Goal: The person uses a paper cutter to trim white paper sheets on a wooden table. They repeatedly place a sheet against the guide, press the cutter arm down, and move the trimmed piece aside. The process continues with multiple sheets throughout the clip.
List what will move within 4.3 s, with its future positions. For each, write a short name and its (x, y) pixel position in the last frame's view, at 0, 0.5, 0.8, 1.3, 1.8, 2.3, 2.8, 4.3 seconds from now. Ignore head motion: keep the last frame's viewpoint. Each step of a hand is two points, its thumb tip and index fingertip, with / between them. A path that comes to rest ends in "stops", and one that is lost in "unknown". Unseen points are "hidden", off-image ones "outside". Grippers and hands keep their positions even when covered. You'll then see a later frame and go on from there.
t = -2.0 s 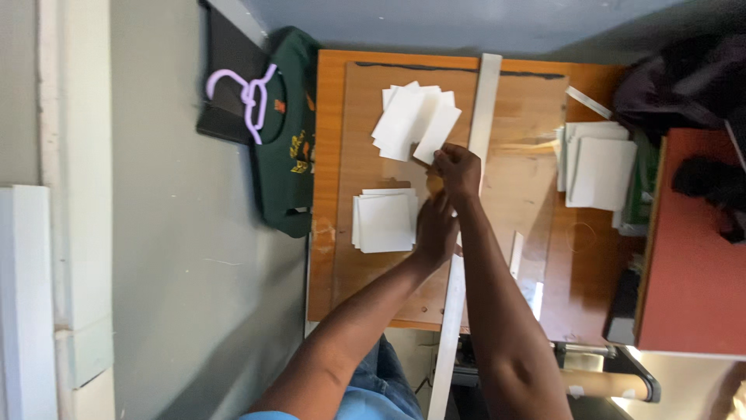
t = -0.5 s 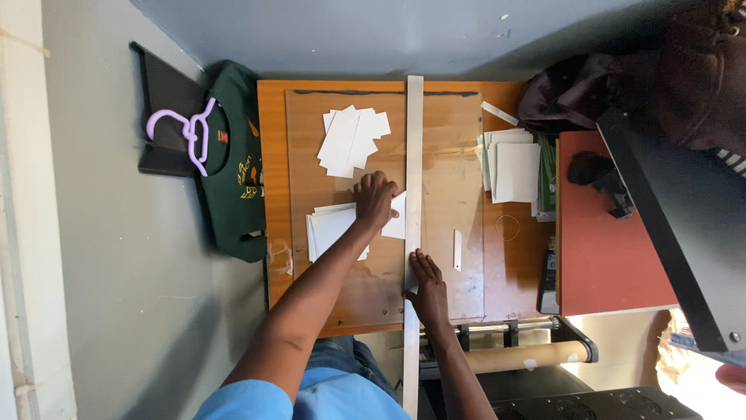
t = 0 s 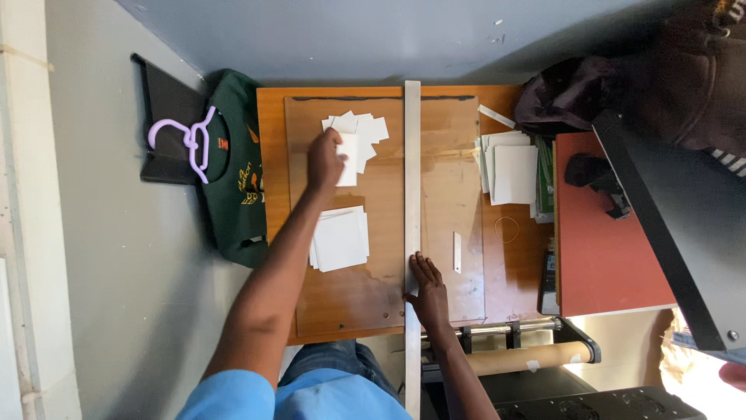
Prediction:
white paper sheet: (342, 239) (342, 239) (346, 240) (356, 233) (385, 226) (405, 227) (413, 222) (421, 222)
left hand: (341, 153)/(339, 141) (340, 229)/(331, 207) (338, 249)/(332, 220) (351, 210)/(351, 207) (382, 210)/(384, 203) (385, 234)/(398, 215) (400, 235)/(407, 207) (404, 236)/(405, 207)

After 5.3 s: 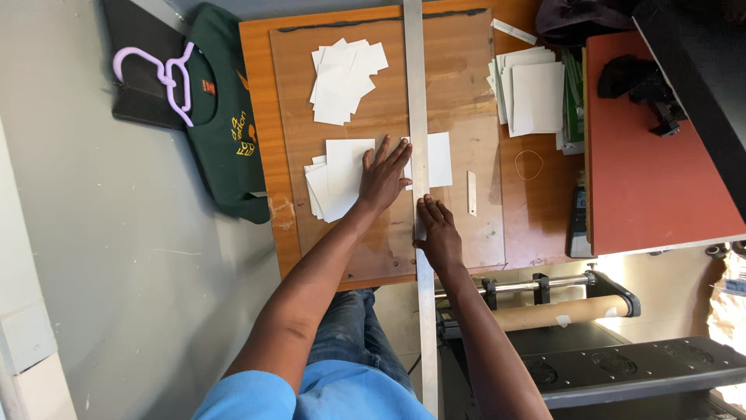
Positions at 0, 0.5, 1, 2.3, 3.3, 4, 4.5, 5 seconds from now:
small flat cutter blade: (472, 192) (472, 192) (472, 192) (472, 192) (469, 189) (449, 158) (430, 142) (429, 169)
white paper sheet: (428, 161) (429, 162) (427, 161) (430, 159) (410, 147) stops
left hand: (410, 181)/(410, 146) (409, 182)/(410, 146) (409, 181)/(410, 146) (410, 182)/(412, 152) (417, 168)/(413, 155) (416, 194)/(417, 153) (416, 180)/(421, 148) (417, 169)/(421, 149)
right hand: (416, 247)/(421, 202) (415, 246)/(420, 202) (417, 246)/(421, 201) (417, 249)/(421, 202) (475, 197)/(481, 201) (444, 171)/(449, 149) (431, 150)/(430, 132) (433, 174)/(428, 161)

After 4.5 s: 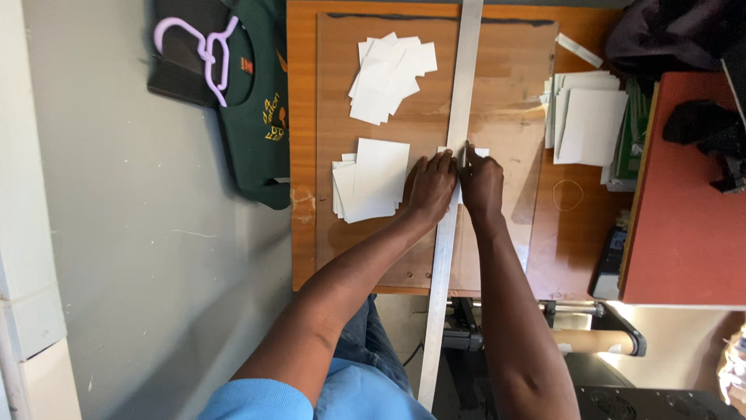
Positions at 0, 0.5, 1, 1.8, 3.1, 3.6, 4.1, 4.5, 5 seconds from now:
small flat cutter blade: (465, 156) (459, 182) (456, 220) (504, 209) stops
white paper sheet: (459, 176) (459, 176) (459, 176) (447, 194) (448, 166) (482, 177) (479, 182) (395, 91) (382, 88)
narrow white paper strip: hidden hidden (475, 188) (475, 188) (475, 188) (475, 188) (477, 195) (392, 102) hidden
left hand: (443, 192)/(454, 160) (445, 180)/(453, 160) (441, 184)/(450, 160) (444, 202)/(449, 159) (439, 160)/(441, 142) (474, 169)/(480, 146) (471, 177)/(478, 158) (389, 77)/(401, 60) (372, 153)/(370, 127)
right hand: (465, 164)/(466, 144) (461, 188)/(458, 173) (456, 239)/(453, 219) (487, 227)/(510, 212) (438, 238)/(472, 202) (437, 241)/(464, 216) (437, 241)/(472, 209) (438, 239)/(478, 200) (437, 240)/(475, 204)

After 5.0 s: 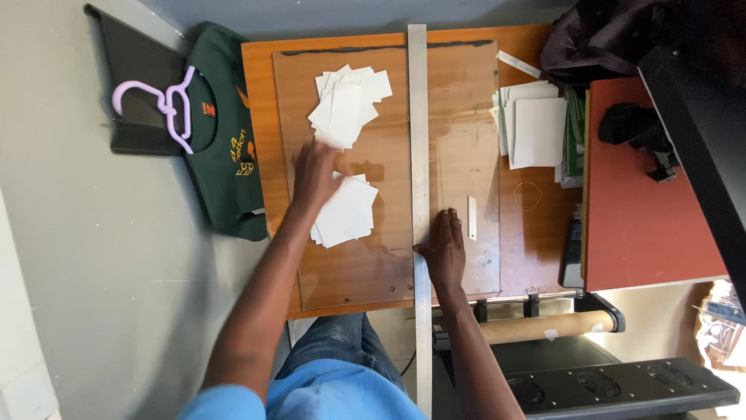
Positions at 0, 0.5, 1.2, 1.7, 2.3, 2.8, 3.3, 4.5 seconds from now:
white paper sheet: (347, 209) (349, 220) (391, 206) (423, 199) (424, 199) (424, 198) stops
left hand: (343, 178)/(339, 153) (343, 201)/(343, 189) (403, 205)/(402, 185) (406, 211)/(410, 178) (408, 210)/(406, 170) stops
right hand: (415, 251)/(447, 213) (416, 251)/(446, 214) (414, 251)/(441, 213) (413, 249)/(426, 214) stops

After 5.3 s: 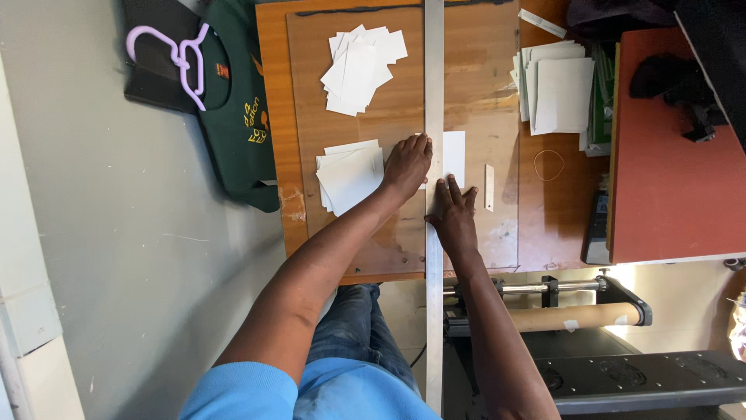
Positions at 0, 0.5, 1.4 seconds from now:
left hand: (424, 183)/(429, 143) (429, 204)/(431, 142) (431, 210)/(430, 147)
right hand: (428, 218)/(441, 181) (427, 217)/(440, 183) (487, 197)/(491, 198)

